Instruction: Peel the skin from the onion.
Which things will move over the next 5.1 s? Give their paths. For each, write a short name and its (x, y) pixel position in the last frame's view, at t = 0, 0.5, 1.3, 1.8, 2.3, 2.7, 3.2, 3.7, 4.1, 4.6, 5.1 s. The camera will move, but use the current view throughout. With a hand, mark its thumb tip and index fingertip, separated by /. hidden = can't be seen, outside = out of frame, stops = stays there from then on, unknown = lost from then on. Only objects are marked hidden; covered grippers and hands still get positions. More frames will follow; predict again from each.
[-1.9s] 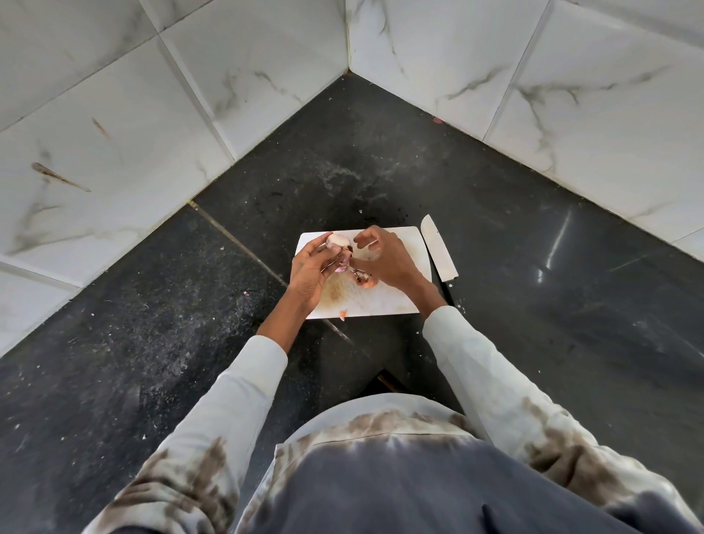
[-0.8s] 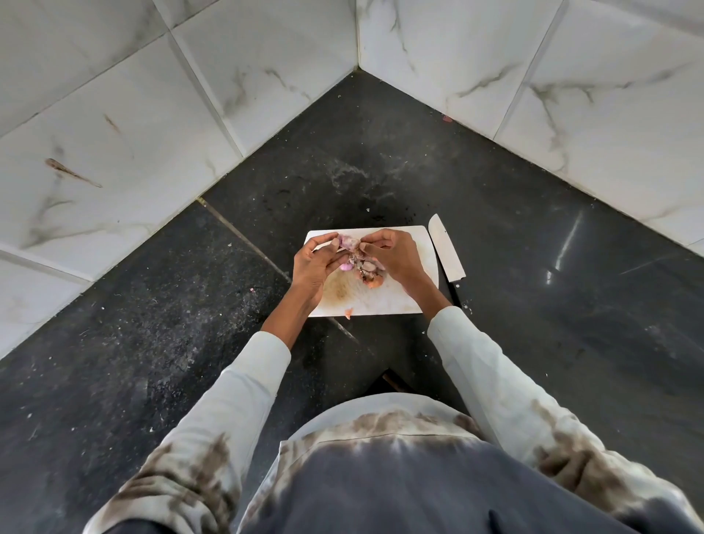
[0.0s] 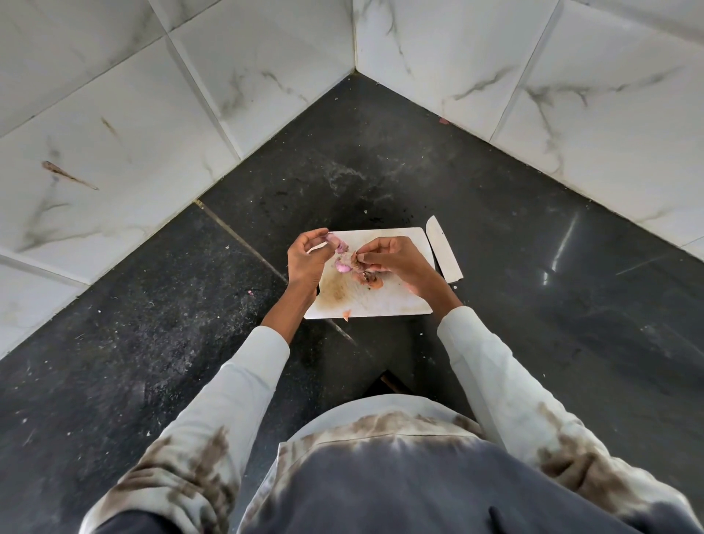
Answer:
purple onion: (333, 241) (332, 239) (339, 232) (317, 240) (331, 236) (333, 237) (322, 241) (332, 244) (323, 243) stops
pale pink onion: hidden (415, 283) (415, 283) (415, 283) (415, 283) (415, 283) (415, 283) (415, 281) (403, 245) (373, 243) (372, 246)
left hand: (337, 240)/(326, 232) (325, 234)/(319, 231) (334, 230)/(339, 234) (307, 238)/(333, 236) (327, 227)/(336, 236) (342, 242)/(328, 228) (332, 246)/(318, 227) (335, 251)/(334, 231) (379, 250)/(378, 231) (379, 257)/(368, 228) (373, 258)/(364, 232)
right hand: (359, 255)/(358, 256) (367, 263)/(365, 263) (353, 247)/(358, 251) (358, 257)/(365, 246) (334, 253)/(343, 226) (333, 247)/(341, 227) (399, 238)/(391, 234) (404, 295)/(418, 267) (399, 239)/(397, 255) (377, 228)/(367, 237) (377, 244)/(367, 233)

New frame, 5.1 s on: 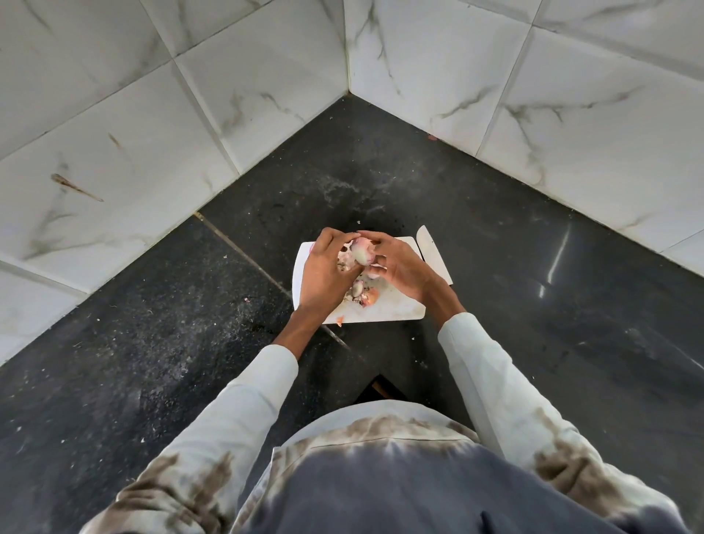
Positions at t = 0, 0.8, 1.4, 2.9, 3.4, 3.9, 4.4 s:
pale pink onion: (363, 251) (361, 245) (360, 244) (354, 237) (347, 246) stops
left hand: (365, 264)/(356, 239) (355, 241)/(356, 240) (357, 244)/(352, 240) (318, 263)/(319, 253) (347, 280)/(348, 266) (336, 268)/(331, 255) (338, 273)/(345, 261)
right hand: (368, 250)/(359, 241) (359, 253)/(366, 232) (362, 250)/(363, 234) (348, 242)/(356, 221) (342, 246)/(344, 230) (408, 261)/(393, 256) (369, 280)/(367, 271)

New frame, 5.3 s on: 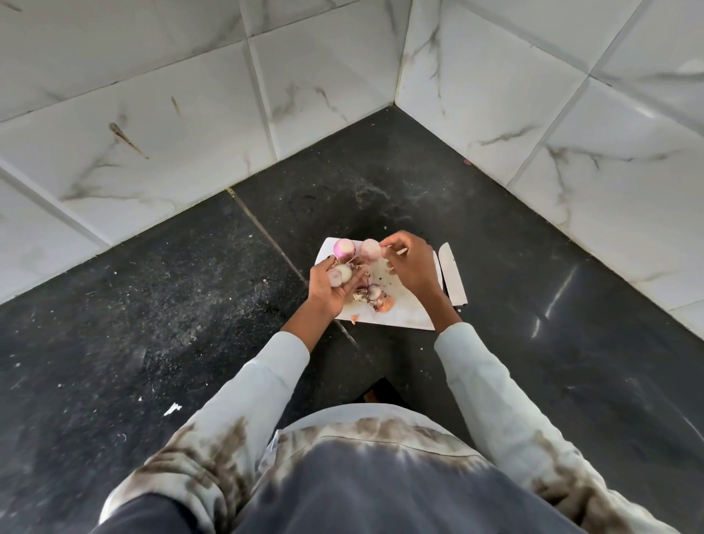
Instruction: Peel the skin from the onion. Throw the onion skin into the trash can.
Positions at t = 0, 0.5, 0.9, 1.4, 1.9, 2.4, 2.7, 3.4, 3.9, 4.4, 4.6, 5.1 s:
bunch of onion skins: (343, 275) (331, 273) (341, 269) (335, 275) (319, 277) (323, 277) (325, 277) (322, 280) (319, 288) (326, 310) (336, 348) (349, 433)
left hand: (337, 258)/(349, 259) (326, 254)/(336, 258) (329, 254)/(340, 261) (333, 260)/(349, 260) (316, 266)/(330, 260) (318, 265)/(335, 259) (319, 265)/(339, 259) (316, 264)/(333, 261) (312, 270)/(326, 268) (320, 290)/(337, 288) (332, 325)/(347, 325) (342, 405)/(358, 403)
right hand: (385, 250)/(383, 247) (361, 291)/(368, 261) (363, 264)/(371, 253) (357, 247)/(362, 248) (362, 285)/(364, 267) (359, 279)/(366, 270) (372, 263)/(372, 262) (360, 294)/(361, 290) (354, 321)/(354, 318) (339, 293)/(341, 291) (347, 334)/(349, 328) (364, 417)/(361, 410)

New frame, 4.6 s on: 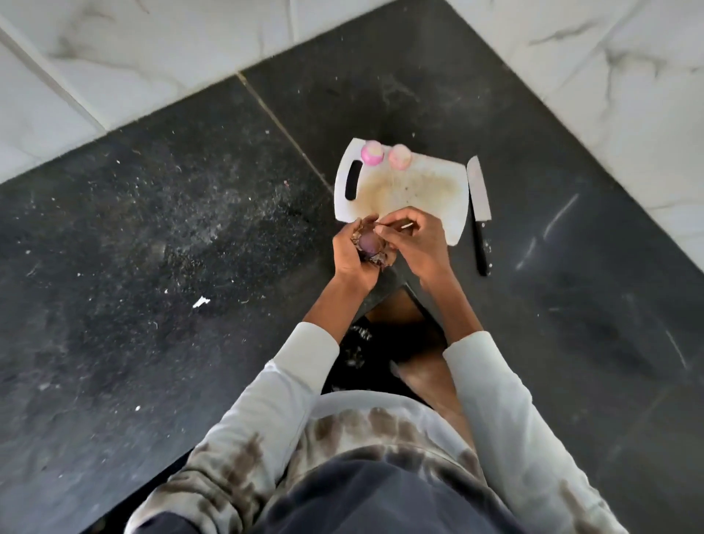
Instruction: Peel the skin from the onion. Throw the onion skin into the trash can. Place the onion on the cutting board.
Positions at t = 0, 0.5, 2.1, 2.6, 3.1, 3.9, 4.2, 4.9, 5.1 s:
purple onion: (372, 153) (372, 153) (372, 153) (372, 153) (372, 153) (372, 153) (373, 152) (381, 163) (395, 183)
pale pink onion: (399, 156) (399, 156) (399, 156) (399, 156) (399, 156) (399, 156) (400, 154) (409, 157) (421, 177)
bunch of onion skins: (371, 243) (378, 321) (361, 360) (378, 393) hidden hidden hidden hidden hidden
left hand: (362, 225)/(379, 224) (368, 300)/(385, 299) (360, 357)/(365, 361) (398, 364)/(395, 354) (421, 283)/(422, 262) (368, 170)/(361, 142) (376, 159)/(372, 124) (384, 165)/(384, 144) (403, 183)/(401, 165)
right hand: (381, 231)/(383, 225) (393, 309)/(390, 303) (362, 361)/(365, 345) unknown

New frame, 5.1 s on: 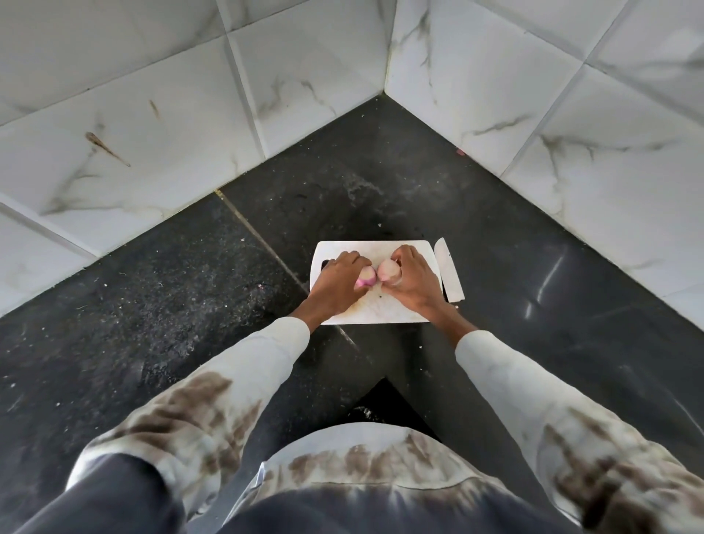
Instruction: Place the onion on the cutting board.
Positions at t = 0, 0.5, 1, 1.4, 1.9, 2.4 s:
left hand: (370, 281)/(368, 263) (375, 290)/(368, 261) (370, 294)/(366, 264) (367, 296)/(361, 266) (369, 289)/(360, 260) (362, 283)/(359, 261)
right hand: (379, 287)/(395, 262) (390, 279)/(404, 265) (447, 310)/(463, 300) (463, 308)/(462, 308) (454, 305)/(465, 307) (385, 292)/(392, 263)

